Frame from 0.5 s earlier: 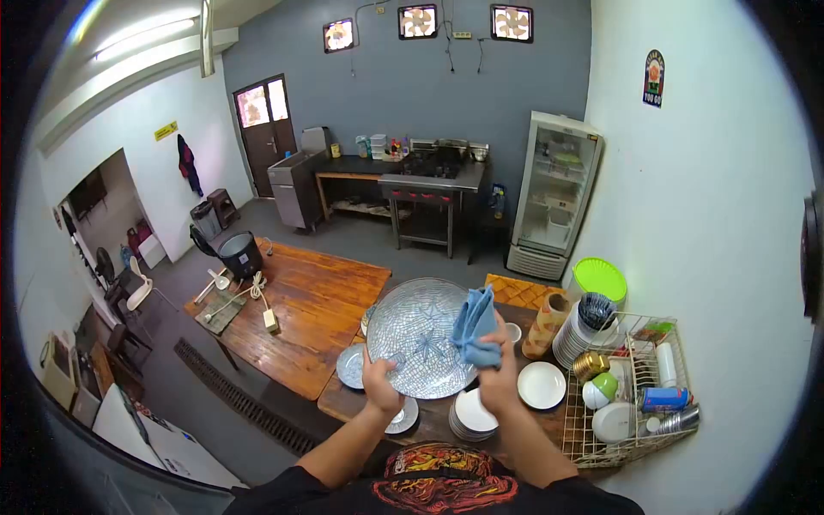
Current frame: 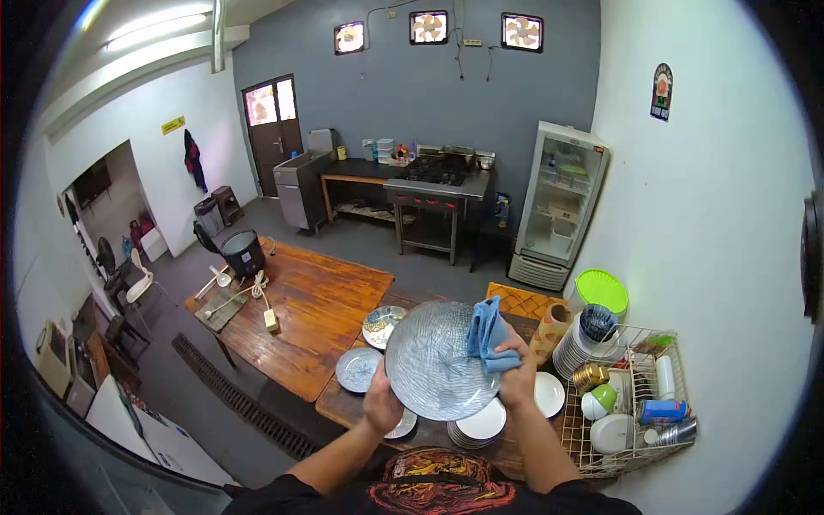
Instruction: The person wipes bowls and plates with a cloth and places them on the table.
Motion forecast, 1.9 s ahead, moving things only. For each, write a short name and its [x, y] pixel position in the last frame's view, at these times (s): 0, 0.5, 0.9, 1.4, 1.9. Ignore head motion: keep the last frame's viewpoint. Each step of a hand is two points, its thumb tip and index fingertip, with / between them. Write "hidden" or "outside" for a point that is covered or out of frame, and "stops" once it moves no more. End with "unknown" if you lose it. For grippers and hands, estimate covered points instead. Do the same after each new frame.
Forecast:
large blue-grey patterned plate: [443, 360] [435, 349] [425, 353] [452, 394] [422, 337]
blue cloth: [491, 335] [482, 325] [473, 354] [473, 342] [481, 331]
left hand: [400, 384]/[401, 354] [396, 368]/[394, 344] [402, 391]/[389, 361] [410, 380]/[422, 368] [381, 358]/[385, 341]
right hand: [490, 366]/[494, 358] [488, 351]/[492, 340] [466, 382]/[478, 369] [485, 360]/[495, 349] [475, 365]/[489, 352]

